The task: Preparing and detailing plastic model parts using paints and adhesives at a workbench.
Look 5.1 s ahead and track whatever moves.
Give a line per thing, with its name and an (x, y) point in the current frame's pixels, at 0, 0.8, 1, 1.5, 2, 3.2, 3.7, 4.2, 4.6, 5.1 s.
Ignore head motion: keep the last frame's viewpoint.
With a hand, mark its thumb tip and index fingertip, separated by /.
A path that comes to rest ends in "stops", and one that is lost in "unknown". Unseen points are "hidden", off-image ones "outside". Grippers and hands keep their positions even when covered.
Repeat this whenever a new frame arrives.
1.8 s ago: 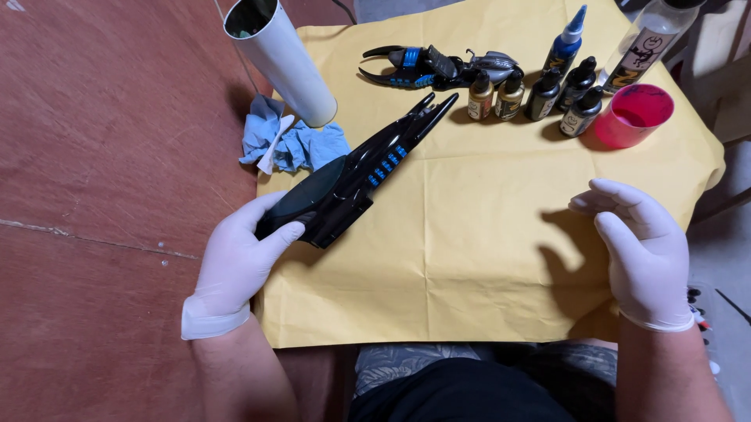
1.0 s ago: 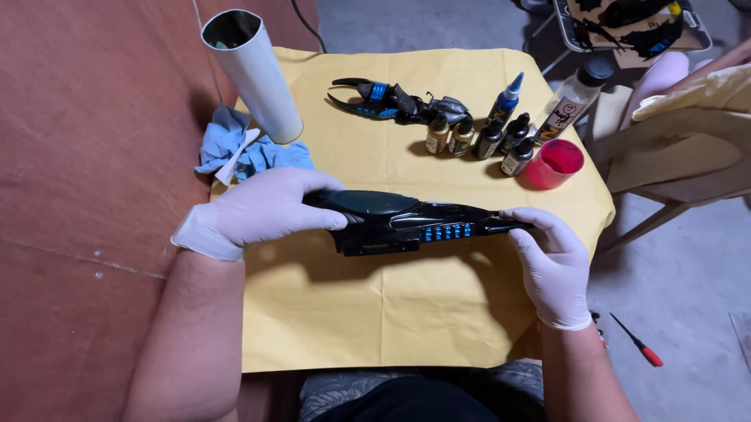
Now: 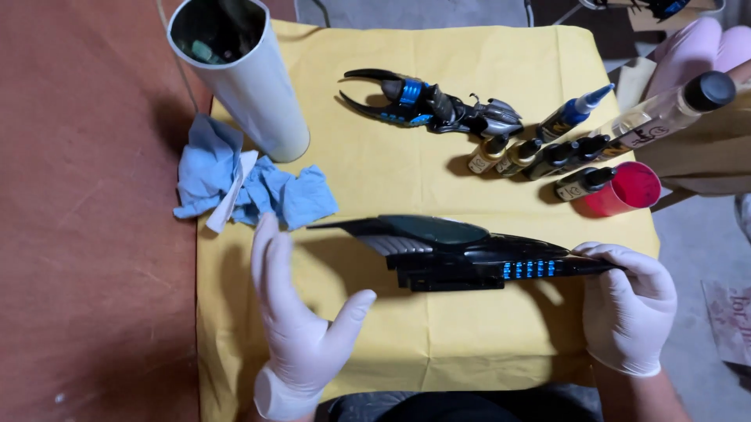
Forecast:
black model vehicle body with blue vents: (464, 253) (449, 241) (450, 242) (452, 234) (453, 229) (475, 292) (490, 340) (488, 271) (401, 263) (382, 237)
left hand: (366, 292)/(286, 235) (337, 261)/(319, 215) (337, 260)/(325, 212) (343, 257)/(336, 209) (338, 255)/(334, 211) (484, 269)/(477, 242) (551, 331)/(545, 297) (486, 310)/(497, 237) (314, 404)/(318, 370) (338, 362)/(339, 335)
right hand: (606, 271)/(609, 253) (574, 247)/(585, 219) (570, 251)/(585, 218) (575, 253)/(588, 216) (581, 254)/(592, 212) outside (551, 313)/(616, 275) (553, 252)/(604, 225) (447, 211)/(475, 162) (435, 198)/(427, 155)

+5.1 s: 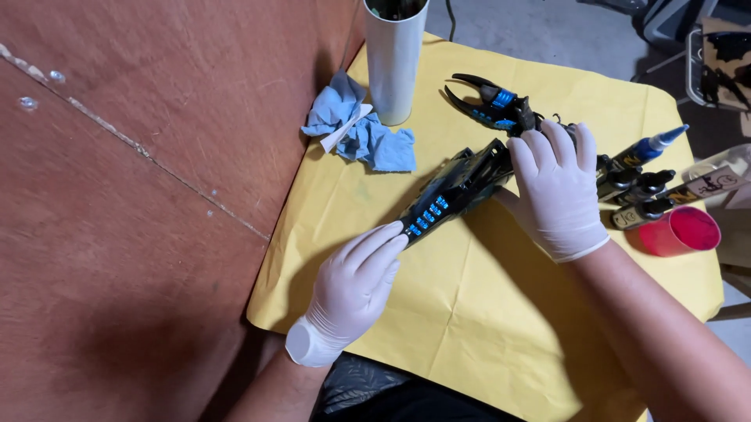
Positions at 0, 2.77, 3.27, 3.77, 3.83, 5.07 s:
black model vehicle body with blue vents: (458, 188) (477, 209) (477, 209) (477, 209) (477, 209) (462, 192)

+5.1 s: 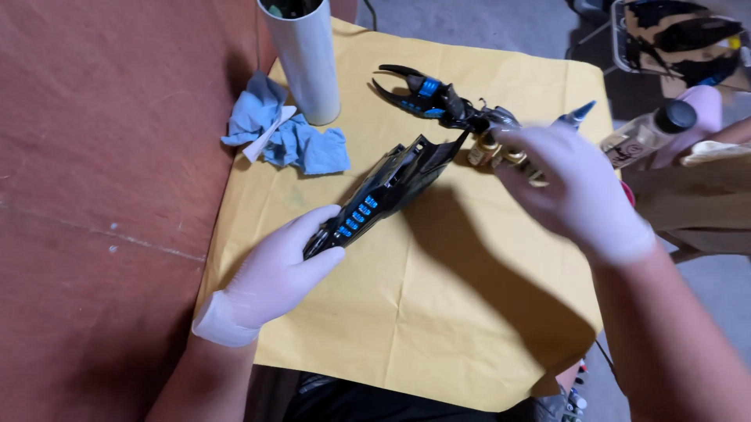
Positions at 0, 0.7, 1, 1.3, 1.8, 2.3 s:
black model vehicle body with blue vents: (385, 190) (383, 174) (395, 165) (404, 169) (410, 179) (409, 185)
black and blue claw-shaped model part: (446, 103) (465, 87) (472, 89) stops
left hand: (336, 250)/(338, 209) (336, 235)/(339, 198) (351, 226)/(358, 194) (364, 227)/(364, 192) (372, 243)/(366, 199) (366, 214)/(356, 171)
right hand: (500, 166)/(498, 136) (474, 83)/(479, 76) (483, 75)/(486, 40) (480, 277)/(471, 227) (509, 315)/(507, 277) (515, 318)/(512, 280)

